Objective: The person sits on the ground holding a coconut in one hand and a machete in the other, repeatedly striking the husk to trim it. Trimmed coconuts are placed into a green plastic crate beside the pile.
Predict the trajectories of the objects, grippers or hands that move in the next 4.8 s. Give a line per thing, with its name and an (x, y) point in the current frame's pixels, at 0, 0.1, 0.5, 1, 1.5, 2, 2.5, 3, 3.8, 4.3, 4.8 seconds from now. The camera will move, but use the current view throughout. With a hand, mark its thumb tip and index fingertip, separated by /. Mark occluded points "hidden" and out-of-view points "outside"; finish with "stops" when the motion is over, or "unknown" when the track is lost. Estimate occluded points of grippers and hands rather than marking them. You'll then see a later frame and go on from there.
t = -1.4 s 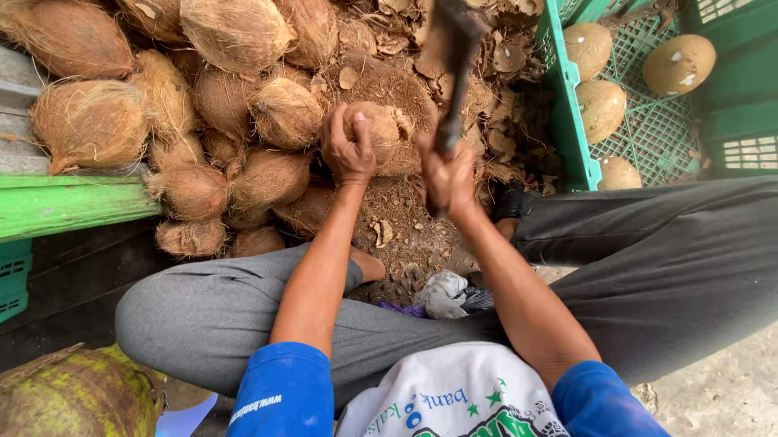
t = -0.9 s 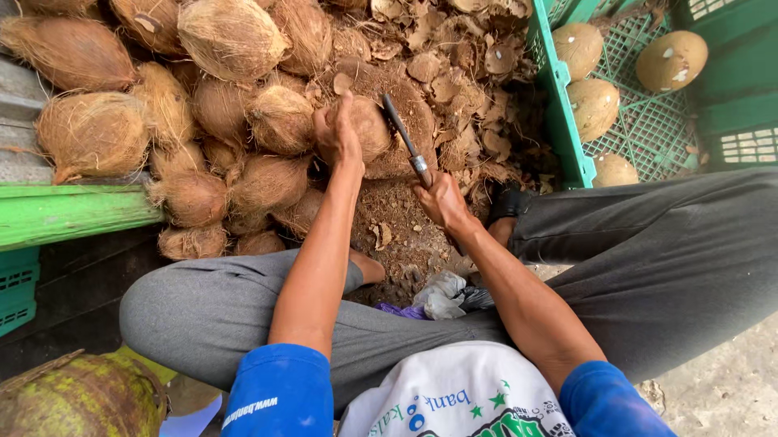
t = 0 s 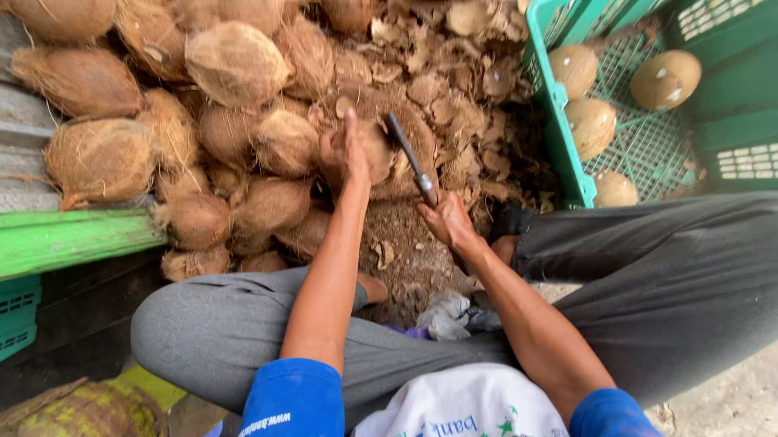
machete with wooden handle: (424, 185) (427, 177) (422, 171) (423, 180) (429, 167) (437, 149) (419, 180) (434, 153) (420, 162) (443, 131) (446, 135)
left hand: (353, 120)/(344, 135) (349, 119)/(345, 135) (347, 119)/(346, 133) (351, 129)/(349, 136) (346, 121)/(346, 129) (352, 127)/(348, 131) (356, 126)/(341, 130) (344, 128)/(338, 144) (337, 129)/(339, 142) (341, 141)/(337, 141) (347, 134)/(322, 136)
right hand: (417, 203)/(432, 214) (421, 195)/(435, 207) (414, 192)/(424, 205) (422, 202)/(429, 209) (421, 186)/(426, 198) (420, 179)/(430, 197) (412, 204)/(423, 215) (413, 181)/(423, 199) (415, 184)/(425, 193) (422, 146)/(444, 118) (387, 177)/(391, 156)

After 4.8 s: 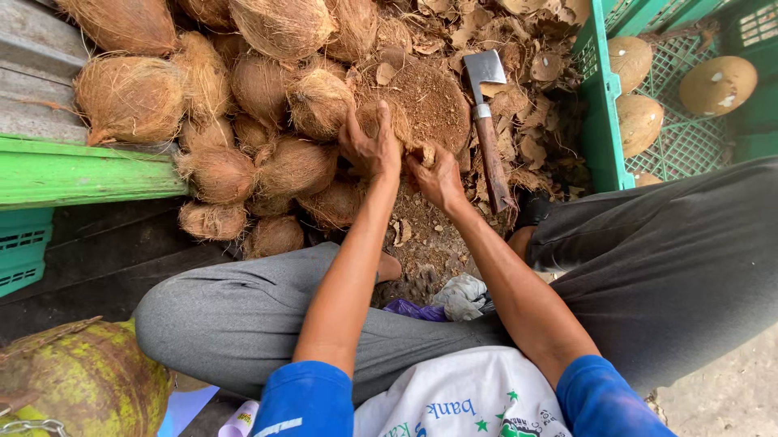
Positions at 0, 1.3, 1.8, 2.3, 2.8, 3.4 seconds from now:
machete with wooden handle: (484, 121) (484, 121) (489, 114) (567, 54) (461, 157) (481, 143)
partly shelled brown coconut: (379, 131) (389, 125) (406, 127) (397, 123) (388, 132) (391, 140)
left hand: (378, 107)/(350, 107) (420, 127)/(375, 89) (438, 121)/(406, 85) (404, 96)/(391, 101) (383, 98)/(376, 108) (375, 100)/(371, 110)
right hand: (414, 157)/(419, 136) outside (479, 148)/(500, 124) (522, 94)/(537, 78) (448, 174)/(455, 179) (460, 172)/(462, 179)

